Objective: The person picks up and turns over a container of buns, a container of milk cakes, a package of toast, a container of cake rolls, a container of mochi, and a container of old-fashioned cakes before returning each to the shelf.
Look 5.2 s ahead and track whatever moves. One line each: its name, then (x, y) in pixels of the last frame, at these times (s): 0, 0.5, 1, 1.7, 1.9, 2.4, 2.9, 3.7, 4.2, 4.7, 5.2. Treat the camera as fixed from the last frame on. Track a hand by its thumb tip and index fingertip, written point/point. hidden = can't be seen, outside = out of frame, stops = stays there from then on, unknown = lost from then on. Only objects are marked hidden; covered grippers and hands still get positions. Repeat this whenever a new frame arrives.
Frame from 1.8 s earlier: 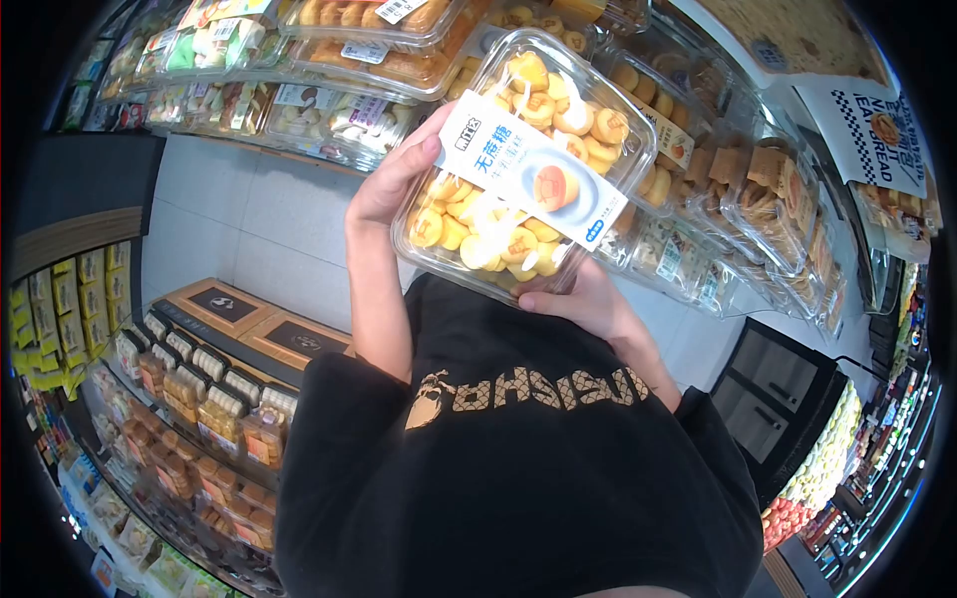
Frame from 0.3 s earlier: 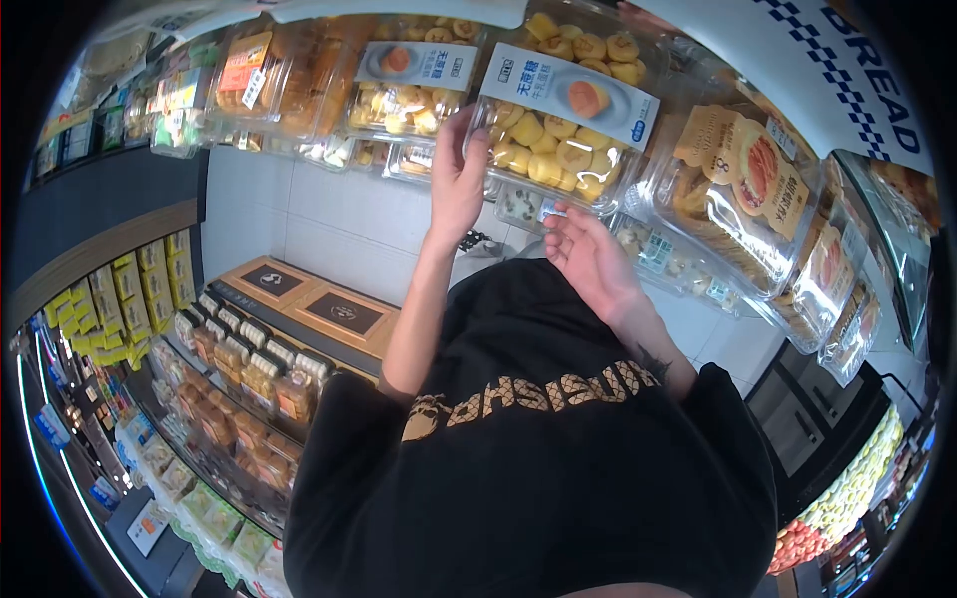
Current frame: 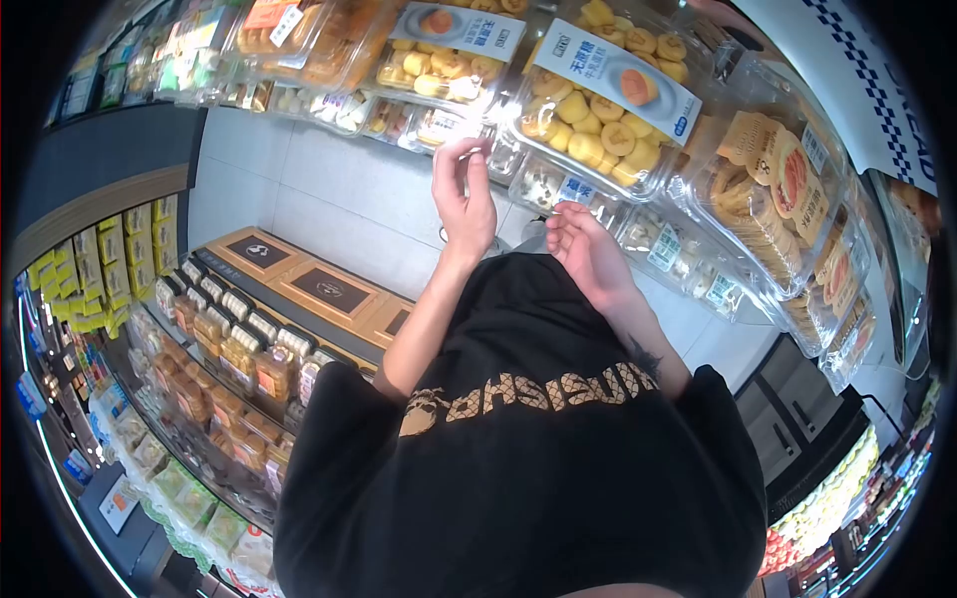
clear box of buns with yellow label: hidden hidden (169, 349) (169, 349) (169, 349) (169, 349) (169, 349) (169, 349) (169, 349) (166, 349) (148, 346)
left hand: (479, 154)/(483, 143) (450, 255)/(453, 240) (331, 319)/(336, 317) (309, 310)/(317, 305) (289, 293)/(298, 293) (276, 287)/(284, 285) (258, 315)/(265, 311) (248, 326)/(256, 320) (208, 332)/(215, 324) (208, 322)/(211, 320) (192, 313)/(201, 317)
right hand: (576, 213)/(564, 210) (480, 259)/(485, 242) (416, 216)/(424, 214) (299, 200)/(311, 192) (292, 201)/(302, 191) (305, 177)/(315, 169) (241, 234)/(244, 224) (215, 271)/(217, 263) (214, 244)/(217, 238) (200, 266)/(204, 262) (171, 308)/(181, 306)

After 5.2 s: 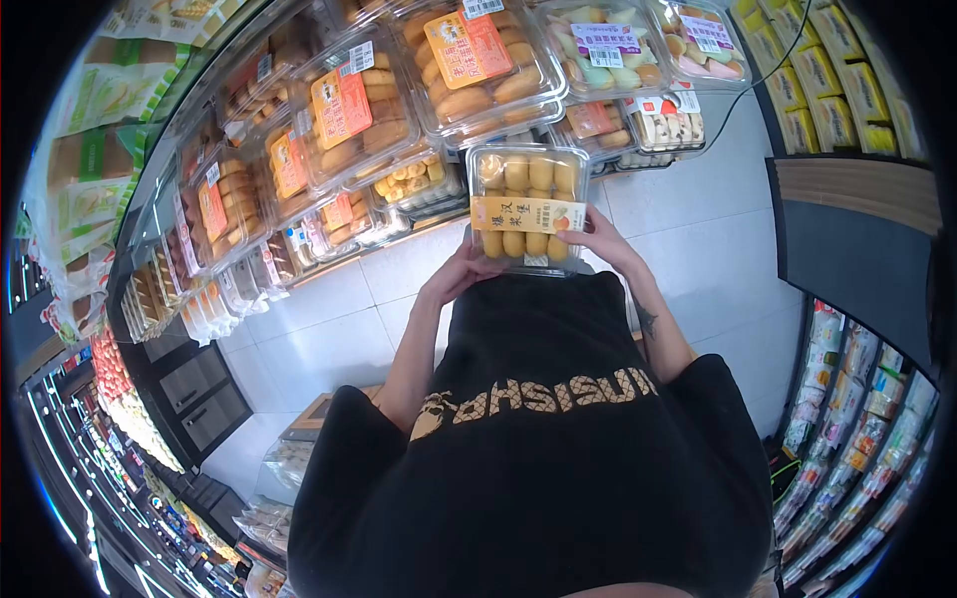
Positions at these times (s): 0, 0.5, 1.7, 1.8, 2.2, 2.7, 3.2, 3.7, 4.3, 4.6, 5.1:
clear box of buns with yellow label: (526, 211) (559, 211) (491, 239) (486, 233) (486, 211) (432, 295) (420, 288) (415, 272) (433, 281) (442, 296) (431, 277)
left hand: (492, 271)/(496, 231) (451, 269)/(457, 201) (320, 229)/(378, 178) (341, 232)/(375, 187) (385, 259)/(383, 204) (415, 265)/(399, 204) (379, 254)/(363, 196) (366, 278)/(318, 243) (377, 313)/(322, 276) (389, 337)/(352, 334) (387, 318)/(322, 297)
right hand: (566, 234)/(572, 202) (581, 282)/(582, 231) (523, 333)/(521, 280) (516, 334)/(515, 286) (517, 296)/(514, 253) (510, 314)/(486, 291) (494, 293)/(514, 232) (466, 237)/(463, 178) (471, 229)/(478, 169) (466, 206)/(468, 153) (465, 230)/(477, 158)

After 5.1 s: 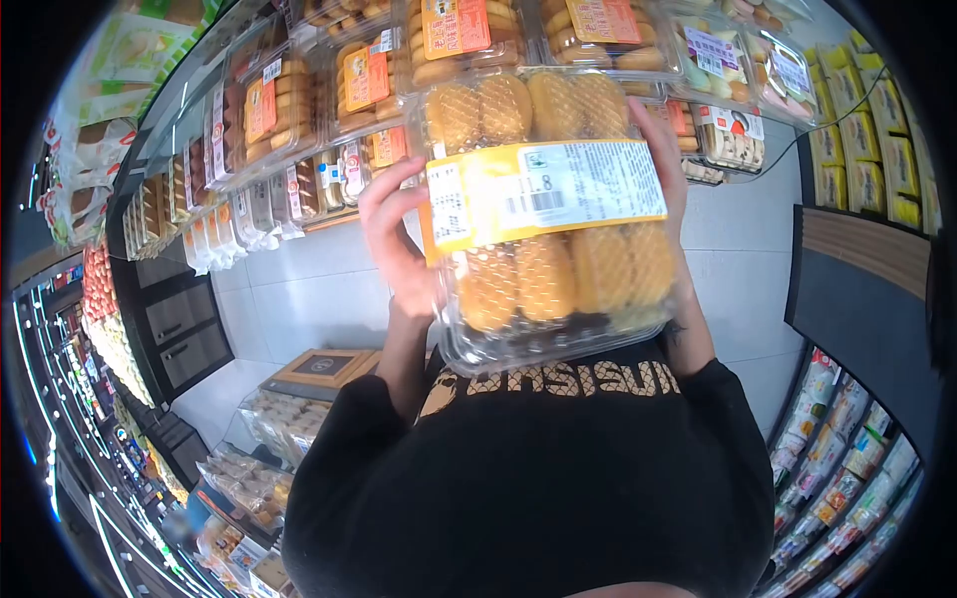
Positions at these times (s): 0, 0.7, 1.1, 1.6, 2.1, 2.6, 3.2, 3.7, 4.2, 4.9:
clear box of buns with yellow label: (544, 206) (652, 237) (589, 185) (573, 140) (576, 126) stops
left hand: (495, 234)/(423, 189) (598, 220)/(620, 187) (563, 206)/(563, 189) (548, 175)/(558, 178) (552, 155)/(567, 164) (547, 243)/(548, 241) (507, 272)/(511, 271) (415, 297)/(421, 296) (384, 335)/(392, 335) (343, 294)/(350, 294)
right hand: (603, 162)/(632, 98) (654, 277)/(661, 254) (625, 228)/(635, 198) (616, 154)/(611, 155) (610, 161)/(602, 159) (575, 279)/(596, 276) (549, 284)/(569, 277) (487, 307)/(503, 293) (434, 303)/(442, 289) (373, 264)/(386, 252)

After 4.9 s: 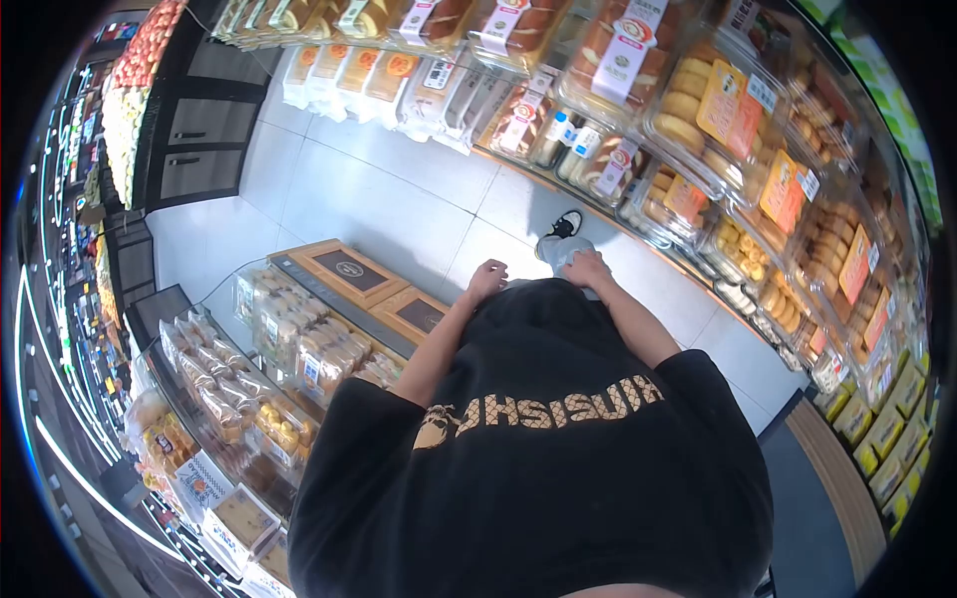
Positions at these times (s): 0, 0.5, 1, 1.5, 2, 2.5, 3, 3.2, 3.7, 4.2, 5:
white package of sugar-free toast: (476, 105) (476, 105) (476, 105) (476, 105) (457, 83) (464, 85) (434, 105) (420, 130) (405, 154) (405, 180) (370, 171)
left hand: (507, 266)/(509, 267) (492, 231)/(493, 231) (478, 185)/(482, 188) (374, 118)/(388, 125) (408, 102)/(424, 112) (415, 117)/(421, 122) (395, 157)/(405, 161) (376, 188)/(394, 192) (387, 155)/(410, 160) (385, 174)/(406, 186) (277, 193)/(324, 141)
right hand: (569, 266)/(580, 257) (556, 239)/(568, 237) (545, 228)/(558, 228) (422, 135)/(444, 137) (448, 99)/(455, 105) (453, 104)/(462, 111) (413, 132)/(438, 136) (405, 175)/(426, 169) (381, 205)/(425, 191) (349, 225)/(397, 218) (293, 224)/(351, 202)

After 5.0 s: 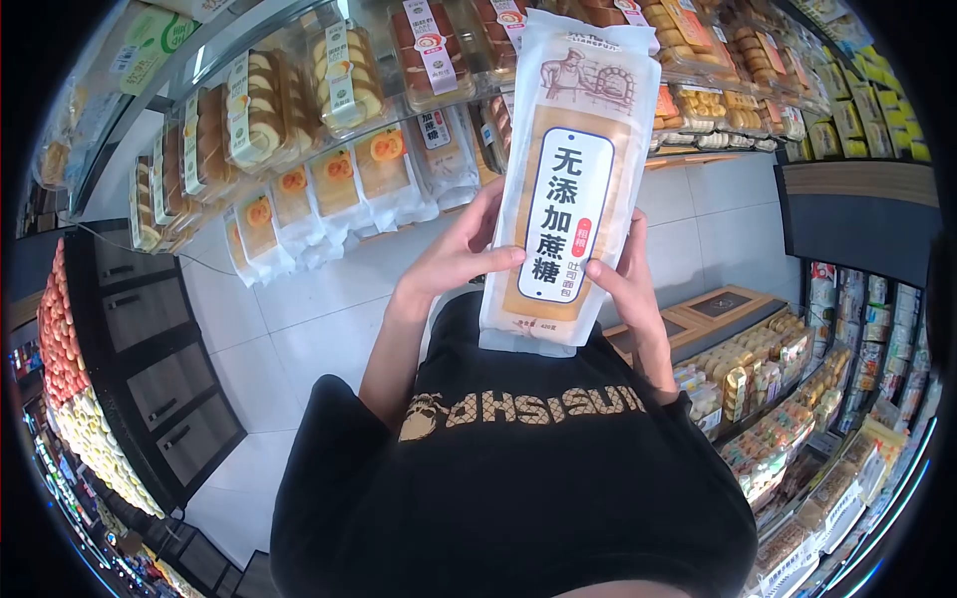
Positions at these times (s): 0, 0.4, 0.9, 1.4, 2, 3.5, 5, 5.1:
white package of sugar-free toast: (570, 187) (572, 188) (590, 186) (509, 189) (478, 193) (531, 178) (446, 144) (439, 145)
left hand: (525, 256)/(517, 179) (532, 263)/(518, 178) (557, 295)/(535, 195) (500, 170)/(577, 165) (470, 221)/(565, 210) (548, 181)/(558, 176) (439, 193)/(457, 200) (434, 197)/(448, 201)
right hand: (587, 262)/(617, 202) (588, 283)/(643, 193) (598, 301)/(638, 206) (520, 357)/(522, 282) (531, 321)/(585, 229) (608, 278)/(633, 219) (449, 134)/(457, 126) (449, 140)/(458, 131)

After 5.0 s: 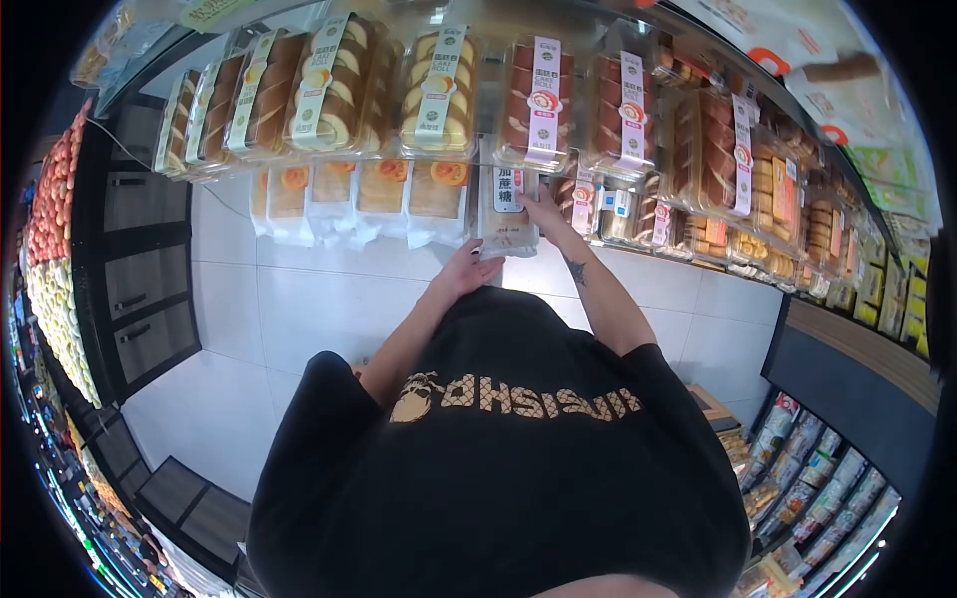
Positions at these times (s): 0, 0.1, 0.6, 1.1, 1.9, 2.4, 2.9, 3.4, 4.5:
left hand: (482, 239)/(496, 250) (477, 240)/(487, 246) (438, 271)/(438, 270) (481, 275)/(478, 277) (562, 336)/(558, 331) (602, 326)/(599, 324) (661, 279)/(655, 280) (679, 270)/(671, 271) (711, 301)/(703, 304)
right hand: (518, 192)/(527, 180) (513, 191)/(524, 180) (554, 266)/(553, 267) (553, 378)/(554, 376) (597, 415)/(593, 412) (604, 411)/(598, 409) (681, 378)/(674, 379) (700, 363)/(694, 364) (758, 316)/(752, 315)

